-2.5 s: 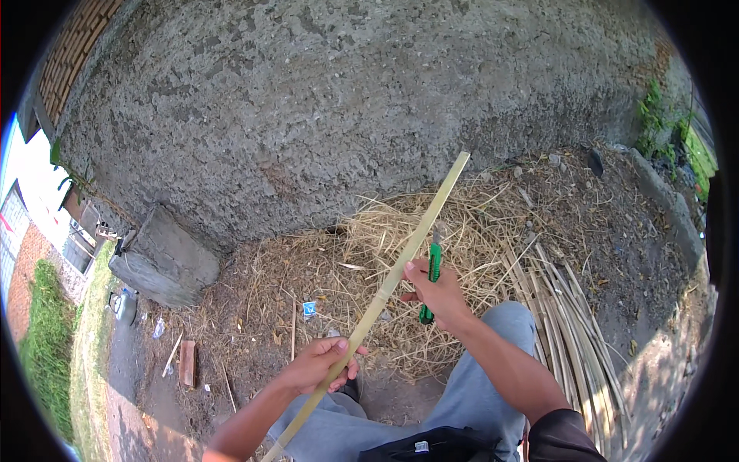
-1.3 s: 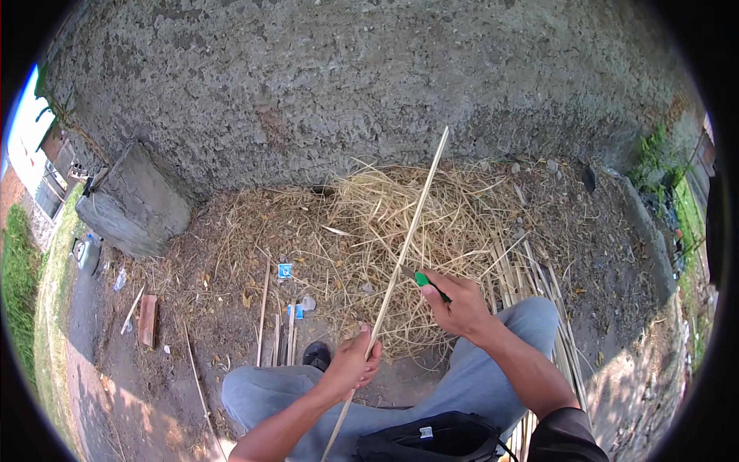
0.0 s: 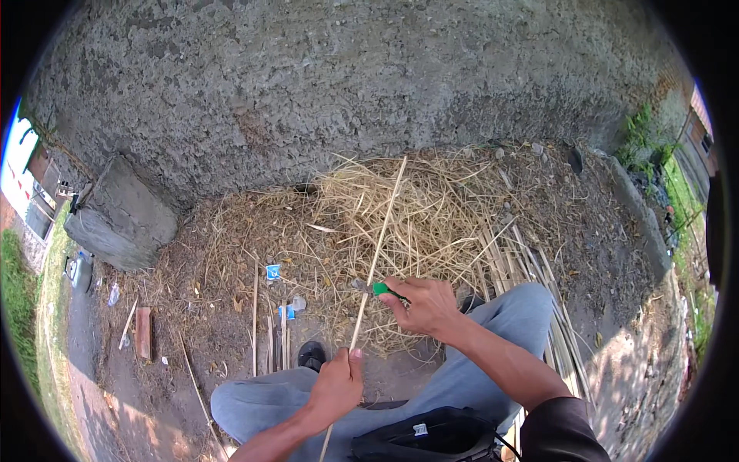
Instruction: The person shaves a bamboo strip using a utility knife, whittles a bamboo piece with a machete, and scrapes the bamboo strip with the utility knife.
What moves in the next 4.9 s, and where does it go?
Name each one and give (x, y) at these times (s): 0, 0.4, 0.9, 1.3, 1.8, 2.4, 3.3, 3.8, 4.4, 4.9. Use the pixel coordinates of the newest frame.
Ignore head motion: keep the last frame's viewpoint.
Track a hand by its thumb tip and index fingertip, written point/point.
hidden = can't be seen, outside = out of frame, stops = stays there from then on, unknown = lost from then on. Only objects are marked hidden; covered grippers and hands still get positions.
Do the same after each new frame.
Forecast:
long bamboo strip: (361, 312) (377, 316) (387, 321) (356, 328) (363, 308) (380, 313) (372, 321) (380, 330) (350, 341) (375, 307)
green utility knife: (389, 292) (415, 259) (443, 246) (448, 251) (404, 293) (400, 304) (408, 276) (428, 254) (425, 242) (428, 248)
left hand: (360, 350)/(350, 364) (366, 367)/(354, 380) (346, 415)/(338, 416) (321, 422)/(318, 433) (344, 357)/(362, 364) (368, 334)/(374, 360) (354, 343)/(359, 371) (347, 387)/(349, 412) (318, 390)/(329, 412) (352, 339)/(366, 348)
right hand: (385, 298)/(388, 281) (411, 263)/(414, 253) (438, 247)/(441, 241) (444, 249)/(455, 258) (408, 295)/(410, 291) (407, 303)/(406, 301) (411, 274)/(413, 276) (430, 255)/(432, 259) (434, 256)/(437, 252) (427, 252)/(430, 253)

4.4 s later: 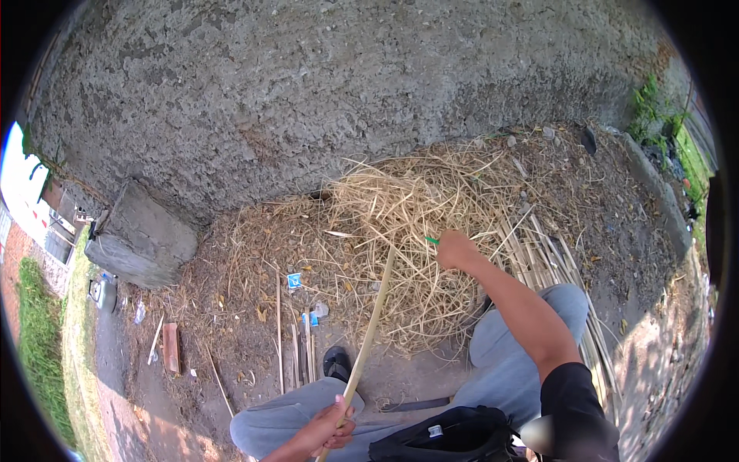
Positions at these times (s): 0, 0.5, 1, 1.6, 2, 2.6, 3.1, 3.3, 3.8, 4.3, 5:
long bamboo strip: (365, 349) (387, 315) (382, 327) (377, 346) (386, 347) (406, 330) (412, 324) (412, 323) (415, 327) (417, 323) (423, 325)
green utility knife: (436, 243) (437, 251) (434, 268) (419, 295) (430, 280) (473, 239) (483, 231) stops
left hand: (336, 399)/(348, 419) (365, 348)/(380, 355) (367, 352)/(374, 350) (370, 342)/(374, 344) (358, 331)/(374, 338) (357, 321)/(376, 330) (381, 369)/(403, 368) (387, 380)/(406, 368) (387, 376)/(397, 360) (382, 368)/(376, 351) (391, 381)/(386, 362)
right hand: (446, 256)/(449, 251) (435, 255)/(439, 256) (434, 273)/(431, 268) (395, 291)/(397, 307) (411, 270)/(411, 288) (461, 213)/(459, 227) (472, 204)/(470, 215) (472, 204)/(470, 217) (472, 206)/(471, 219) (474, 204)/(473, 217) (483, 200)/(479, 218)

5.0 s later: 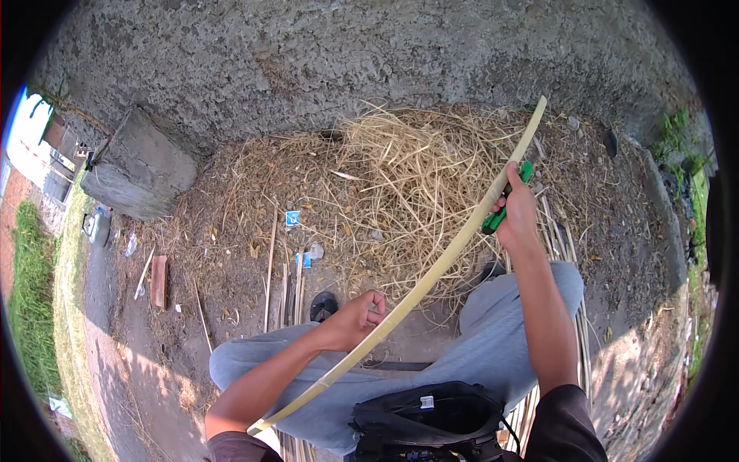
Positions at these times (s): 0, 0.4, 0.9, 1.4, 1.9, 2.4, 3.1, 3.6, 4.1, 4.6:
long bamboo strip: (428, 281) (432, 281) (442, 267) (447, 264) (439, 276) (442, 274) (448, 275) (449, 273) (452, 269) (445, 270)
green utility knife: (510, 194) (515, 193) (515, 195) (518, 194) (524, 192) stops
left hand: (385, 335)/(383, 315) (364, 312)/(370, 303) (371, 346)/(371, 343) (360, 339)/(360, 347) (292, 296)/(300, 307) (350, 310)/(351, 298) (377, 366)/(369, 341) (376, 363)/(369, 342) (367, 356)/(370, 326) (401, 357)/(382, 305)
right hand: (511, 163)/(504, 180) (517, 160)/(508, 179) (516, 162)/(507, 180) (522, 161)/(510, 177) (529, 162)/(516, 179) stops

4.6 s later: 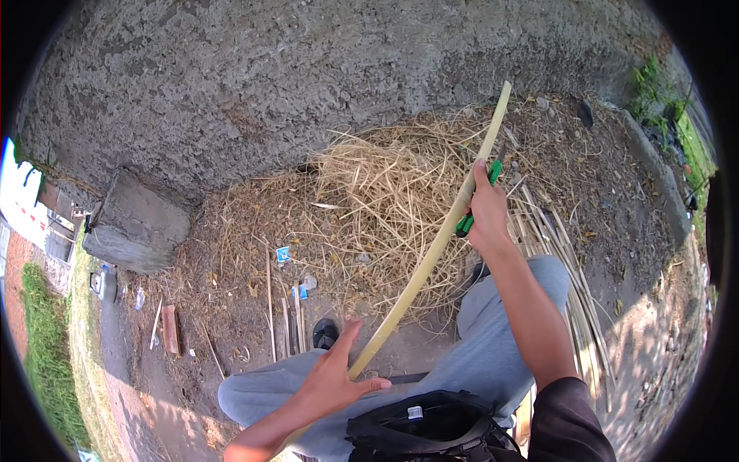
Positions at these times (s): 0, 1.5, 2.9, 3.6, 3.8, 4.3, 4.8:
long bamboo strip: (416, 284) (366, 231) (367, 237) (365, 236) (370, 242) (387, 258) (381, 283)
green utility knife: (483, 194) (385, 272) (383, 287) (395, 248) (402, 227) (428, 200) (442, 195)
left hand: (382, 372)/(358, 327) (353, 288)/(369, 292) (351, 311)/(365, 321) (357, 299)/(370, 311) (357, 310)/(370, 323) (338, 375)/(350, 396) (315, 419)/(324, 430)
right hand: (481, 161)/(471, 182) (388, 275)/(389, 270) (383, 288)/(385, 283) (403, 240)/(405, 238) (413, 220)/(415, 221) (432, 200)/(432, 205) (448, 195)/(449, 198)

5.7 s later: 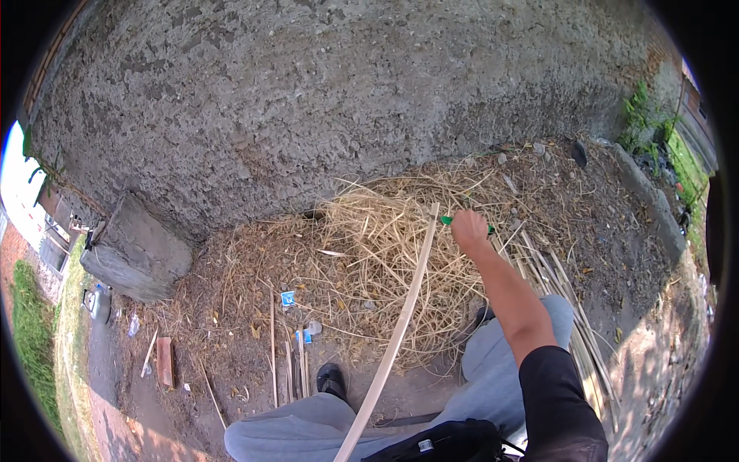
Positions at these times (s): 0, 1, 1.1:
long bamboo strip: (398, 333) (362, 272) (364, 270)
green utility knife: (456, 223) (432, 283) (431, 288)
left hand: outside (323, 386)/(338, 389) (327, 376)/(342, 381)
right hand: (460, 222)/(461, 224) (405, 289)/(433, 304) (405, 293)/(432, 306)

